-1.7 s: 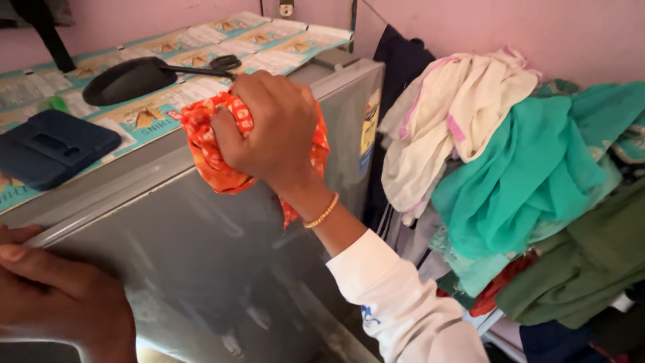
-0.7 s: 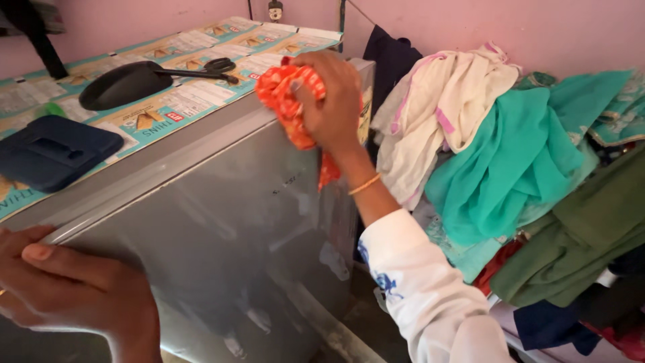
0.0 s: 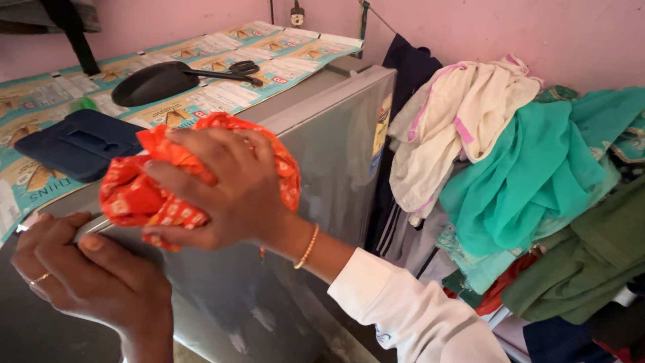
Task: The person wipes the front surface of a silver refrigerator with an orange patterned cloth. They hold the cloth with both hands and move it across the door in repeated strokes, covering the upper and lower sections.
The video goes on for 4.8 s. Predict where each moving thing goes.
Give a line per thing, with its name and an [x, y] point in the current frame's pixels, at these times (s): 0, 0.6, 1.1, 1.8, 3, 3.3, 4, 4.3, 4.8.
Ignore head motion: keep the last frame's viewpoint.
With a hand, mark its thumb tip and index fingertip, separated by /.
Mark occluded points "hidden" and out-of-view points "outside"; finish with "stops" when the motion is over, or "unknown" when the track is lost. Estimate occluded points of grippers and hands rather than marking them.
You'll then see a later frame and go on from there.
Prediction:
orange patterned cloth: [197, 176] [178, 183] [155, 189] [299, 119] [256, 181] [320, 152] [282, 201] [326, 160] [267, 202]
left hand: [85, 248]/[92, 232] [18, 272]/[66, 218] [99, 255]/[73, 216] [90, 233]/[77, 230] [94, 232]/[90, 236] [96, 232]/[91, 236] [91, 238]/[94, 237] [95, 238]/[97, 232] [89, 250]/[86, 235]
right hand: [147, 229]/[153, 162] [122, 225]/[129, 174] [109, 242]/[97, 194] [281, 125]/[295, 92] [215, 220]/[246, 172] [290, 170]/[328, 139] [249, 235]/[272, 199] [297, 179]/[328, 151] [229, 242]/[248, 207]

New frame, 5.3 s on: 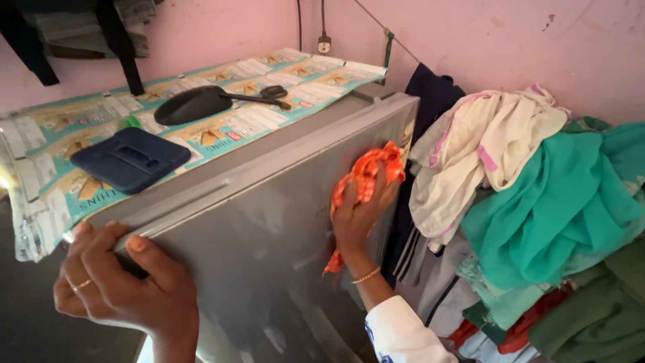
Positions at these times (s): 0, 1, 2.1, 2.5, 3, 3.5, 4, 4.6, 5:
orange patterned cloth: [367, 184] [339, 187] [340, 202] [345, 130] [373, 169] [357, 169] [402, 127] [406, 149] [373, 158]
left hand: [129, 254]/[131, 243] [118, 261]/[121, 249] [127, 254]/[139, 240] [127, 254]/[136, 238] [125, 257]/[133, 243] [121, 260]/[131, 244] [123, 257]/[132, 244] [125, 255]/[133, 241] [120, 258]/[126, 241]
right hand: [348, 183]/[378, 166] [326, 189]/[354, 168] [317, 216]/[335, 190] [328, 138]/[360, 113] [361, 172]/[385, 153] [340, 183]/[364, 159] [400, 121]/[416, 108] [412, 136]/[418, 126] [361, 159]/[378, 144]

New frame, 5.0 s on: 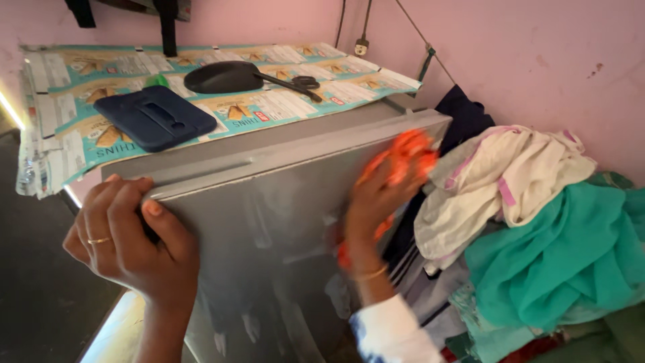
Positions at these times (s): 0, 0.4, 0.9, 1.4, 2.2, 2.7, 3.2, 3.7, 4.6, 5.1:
orange patterned cloth: [398, 166] [385, 192] [307, 227] [324, 168] [279, 229] [323, 219] [250, 268] [283, 214] [249, 218] [261, 242]
left hand: [142, 209]/[149, 194] [143, 208]/[148, 191] [146, 211]/[148, 185] [142, 214]/[143, 186] [156, 209]/[148, 192] [156, 205]/[148, 188] [135, 207]/[149, 192] [126, 235]/[150, 188] [85, 228]/[148, 194] [63, 202]/[139, 192]
right hand: [386, 164]/[406, 153] [377, 187]/[401, 181] [277, 234]/[300, 213] [294, 181]/[326, 158] [245, 238]/[271, 216] [290, 226]/[321, 204] [209, 294]/[215, 268] [249, 227]/[273, 205] [202, 244]/[217, 208] [210, 269]/[220, 237]

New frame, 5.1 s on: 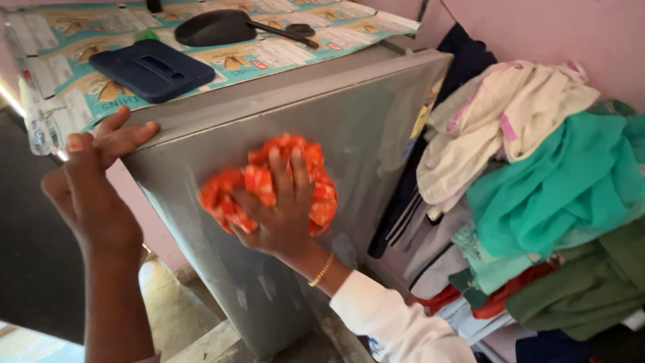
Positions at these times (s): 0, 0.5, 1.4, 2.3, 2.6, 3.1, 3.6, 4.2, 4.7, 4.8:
orange patterned cloth: [270, 189] [232, 230] [215, 211] [201, 166] [178, 175] [199, 193] [168, 156] [182, 198] [187, 240] [179, 233]
left hand: [73, 141]/[146, 138] [62, 137]/[134, 132] [50, 147]/[130, 137] [236, 240]/[144, 199] [237, 172]/[188, 190] [234, 190]/[217, 184] [167, 149]/[115, 147] [174, 189]/[125, 182] [161, 217]/[128, 212] [151, 211]/[118, 209]
right hand: [223, 216]/[230, 185] [184, 263]/[168, 240] [158, 241]/[143, 218] [185, 226]/[154, 198] [217, 217]/[161, 140] [295, 86]/[288, 75] [296, 91]/[283, 84] stops

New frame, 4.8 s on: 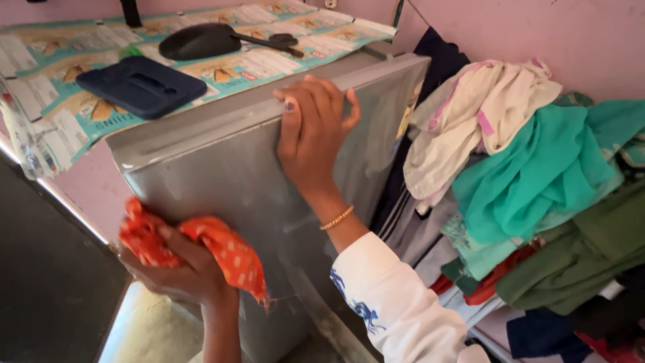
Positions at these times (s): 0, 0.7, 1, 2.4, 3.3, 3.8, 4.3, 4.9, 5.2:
orange patterned cloth: [190, 244] [173, 246] [190, 190] [218, 264] [228, 239] [235, 238] [240, 225] [265, 248] [242, 210]
left hand: [161, 225]/[127, 226] [83, 234]/[90, 193] [186, 173]/[149, 171] [191, 223]/[163, 234] [237, 230]/[229, 227] [258, 231]/[246, 225] [264, 222]/[255, 215] [289, 239]/[290, 234] [267, 207]/[259, 210]

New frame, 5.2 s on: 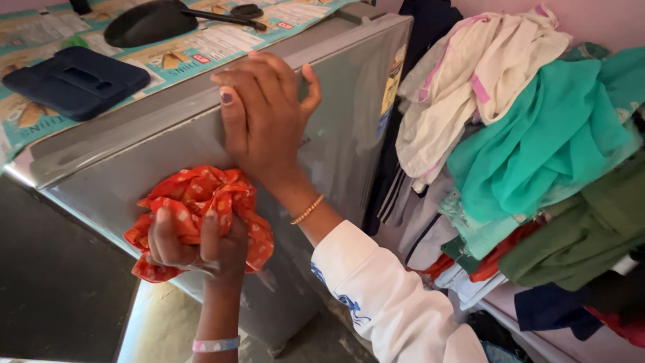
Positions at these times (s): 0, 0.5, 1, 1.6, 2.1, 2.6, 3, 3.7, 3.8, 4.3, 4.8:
orange patterned cloth: [200, 217] [234, 239] [231, 224] [253, 224] [238, 195] [293, 165] [276, 211] [293, 171] [296, 189] [259, 186] [311, 191]
left hand: [228, 210]/[219, 215] [257, 227]/[255, 225] [260, 213]/[243, 208] [227, 287]/[221, 242] [150, 225]/[98, 205] [165, 214]/[104, 195] [167, 212]/[109, 194] [173, 212]/[116, 193] stops
right hand: [228, 90]/[216, 80] [230, 91]/[217, 79] [261, 216]/[263, 194] [218, 250]/[234, 216] [169, 211]/[183, 169] [277, 152]/[321, 133] [257, 205]/[291, 187] [272, 176]/[303, 148] [278, 184]/[308, 159] [223, 208]/[235, 175] [298, 184]/[324, 160]

